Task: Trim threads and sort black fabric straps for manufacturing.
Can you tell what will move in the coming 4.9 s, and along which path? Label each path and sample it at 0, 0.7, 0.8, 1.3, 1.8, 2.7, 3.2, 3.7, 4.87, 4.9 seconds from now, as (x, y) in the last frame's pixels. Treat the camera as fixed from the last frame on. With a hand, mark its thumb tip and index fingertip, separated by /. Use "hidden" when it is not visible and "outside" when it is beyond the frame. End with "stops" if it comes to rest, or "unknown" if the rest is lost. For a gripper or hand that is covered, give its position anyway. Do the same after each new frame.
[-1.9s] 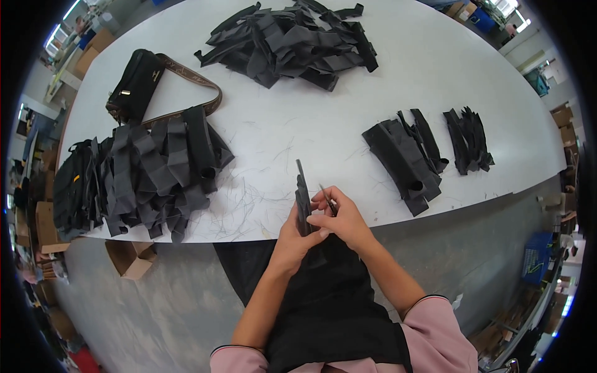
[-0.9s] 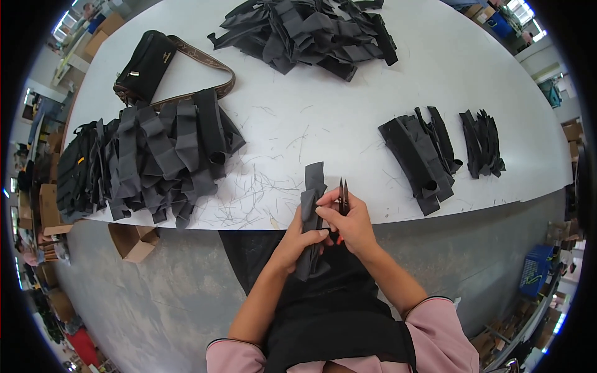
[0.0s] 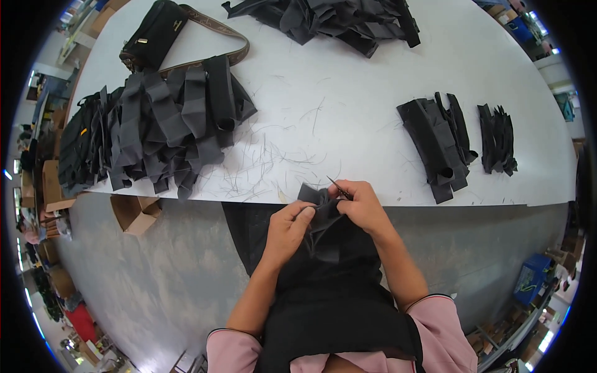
black fabric strap: (323, 216) (309, 231) (309, 231) (312, 237) (311, 235) (306, 241) (306, 245) (308, 240) (296, 195) (296, 196)
thread snips with orange loop: (342, 190) (333, 220) (332, 221) (346, 202) (328, 223) (322, 236) (318, 238) (325, 230) (328, 225) (327, 225)
left hand: (310, 210)/(315, 209) (290, 195)/(302, 212) (291, 195)/(302, 211) (298, 197)/(308, 217) (297, 197)/(304, 214) (297, 200)/(308, 225) (302, 203)/(311, 228) (302, 202)/(307, 221) (306, 220)/(282, 198) (306, 220)/(282, 198)
right hand: (341, 206)/(330, 195) (337, 222)/(325, 207) (337, 222)/(325, 209) (345, 219)/(337, 201) (332, 228)/(325, 212) (336, 232)/(320, 229) (334, 235)/(320, 232) (334, 239)/(324, 225) (336, 230)/(327, 211) (336, 230)/(327, 211)

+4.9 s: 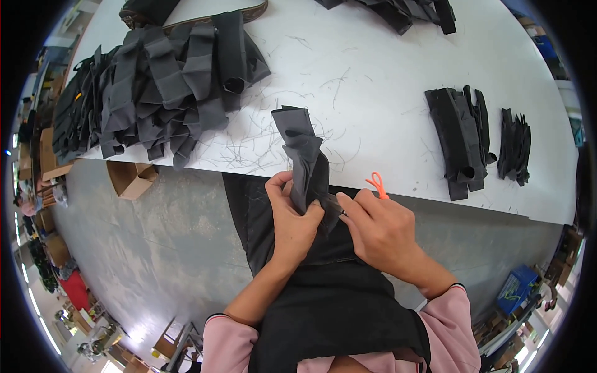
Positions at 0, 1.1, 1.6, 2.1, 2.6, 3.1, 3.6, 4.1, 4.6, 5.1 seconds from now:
black fabric strap: (308, 173) (293, 161) (290, 173) (291, 175) (292, 169) (297, 173) (292, 177) (298, 181) (296, 181) (289, 189)
thread snips with orange loop: (341, 211) (332, 201) (322, 231) (324, 230) (329, 208) (327, 210) (344, 204) (344, 209) (335, 213) (311, 227)
left hand: (317, 201)/(291, 174) (281, 171)/(313, 167) (261, 166)/(303, 157) (262, 168)/(303, 162) (271, 173)/(304, 162) (277, 178)/(304, 165) (274, 176)/(295, 167) (279, 182)/(297, 178) (281, 184)/(300, 182) (297, 188)/(297, 203)
right hand: (350, 217)/(344, 196) (322, 210)/(327, 192) (323, 236)/(325, 219) (326, 235)/(327, 223) (329, 213)/(332, 197) (332, 214)/(334, 202) (343, 210)/(347, 196) (342, 214)/(346, 201) (331, 219)/(333, 206) (311, 233)/(312, 219)

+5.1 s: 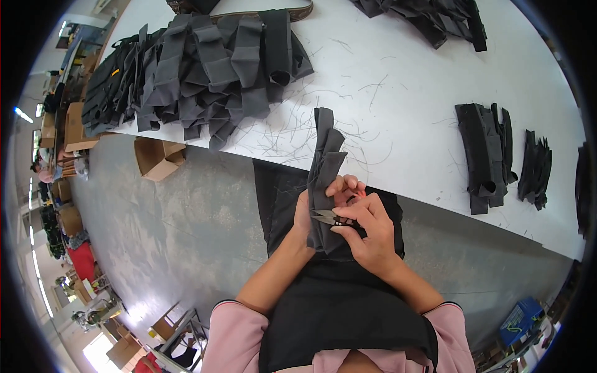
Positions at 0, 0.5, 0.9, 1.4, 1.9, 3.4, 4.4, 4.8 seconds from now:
black fabric strap: (323, 181) (326, 183) (330, 175) (325, 192) (327, 192) (345, 194) (447, 155) (449, 191)
thread snips with orange loop: (339, 220) (344, 220) (342, 219) (374, 187) (370, 182) (368, 180) (453, 169) (466, 184)
left hand: (330, 181)/(328, 195) (330, 183)/(329, 196) (314, 174)/(340, 187) (309, 174)/(333, 176) (321, 177)/(335, 176) (355, 186)/(361, 179) (440, 167)/(441, 158) (454, 193)/(443, 207)
right hand: (338, 226)/(341, 212) (341, 224)/(344, 214) (331, 225)/(337, 204) (372, 195)/(378, 177) (370, 190)/(374, 172) (370, 187)/(374, 170) (450, 176)/(459, 169) (456, 179)/(453, 173)

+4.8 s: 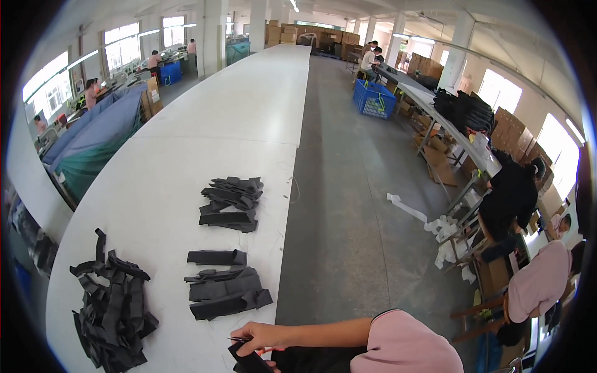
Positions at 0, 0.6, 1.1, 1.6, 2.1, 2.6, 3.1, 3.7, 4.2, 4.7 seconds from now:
black fabric strap: (248, 360) (254, 368) outside outside outside outside outside outside stops
thread snips with orange loop: (243, 340) (244, 346) (248, 361) outside (244, 370) (234, 363) (244, 372) outside stops
left hand: (244, 370)/(262, 357) (249, 370)/(247, 354) outside/(241, 372) outside outside outside outside outside stops
right hand: (239, 354)/(238, 351) (243, 354)/(244, 346) (248, 360)/(249, 360) outside/(241, 372) outside/(239, 370) outside outside/(238, 370) outside stops

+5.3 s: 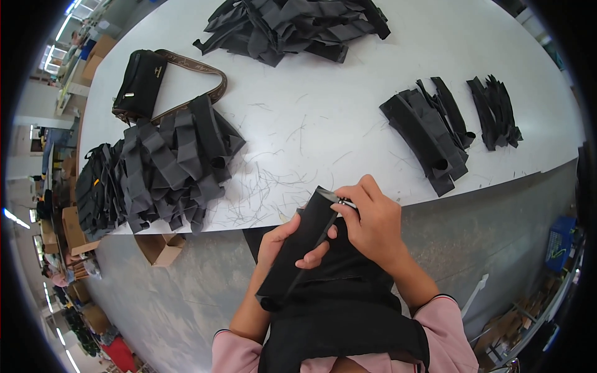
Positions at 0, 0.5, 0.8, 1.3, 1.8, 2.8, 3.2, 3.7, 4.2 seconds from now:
black fabric strap: (298, 246) (301, 245) (320, 208) (310, 229) (311, 229) (314, 234) stops
thread snips with orange loop: (341, 200) (337, 195) (344, 190) (352, 205) (335, 217) (331, 220) stops
left hand: (295, 213)/(331, 218) (302, 228)/(318, 203) (333, 231)/(298, 181) (314, 220)/(310, 201) (314, 220)/(303, 199) (306, 225)/(317, 206) stops
right hand: (339, 204)/(344, 193) (341, 204)/(342, 196) (331, 197)/(331, 195) (342, 208)/(342, 195) (340, 221)/(337, 209) (334, 224)/(331, 211) stops

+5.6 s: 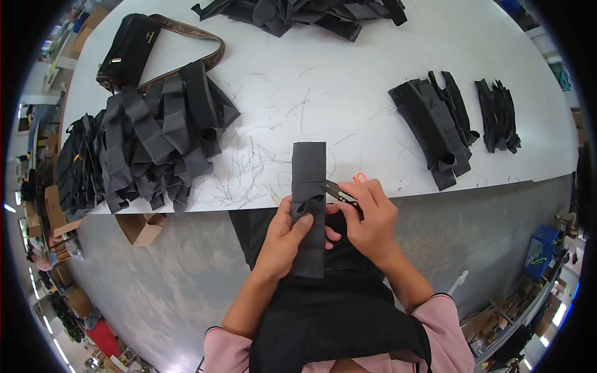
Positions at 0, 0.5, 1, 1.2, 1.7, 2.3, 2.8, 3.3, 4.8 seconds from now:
black fabric strap: (309, 209) (309, 210) (313, 213) (314, 213) (293, 203) (295, 203) (298, 207) (304, 215) (312, 227)
thread snips with orange loop: (342, 195) (345, 195) (329, 204) (329, 202) (352, 206) (326, 220) (323, 222) (322, 220) (319, 234)
left hand: (312, 213)/(312, 196) (312, 215)/(312, 198) (315, 221)/(310, 191) (317, 222)/(312, 191) (296, 205)/(305, 194) (290, 206)/(303, 193) (291, 209)/(305, 201) (301, 217)/(310, 210) (318, 244)/(318, 216)
right hand: (342, 199)/(346, 185) (345, 201)/(346, 187) (338, 206)/(325, 187) (339, 206)/(326, 188) (346, 213)/(344, 198) (336, 229)/(330, 214) (328, 228)/(323, 215) (330, 225)/(320, 212) (332, 238)/(320, 225)

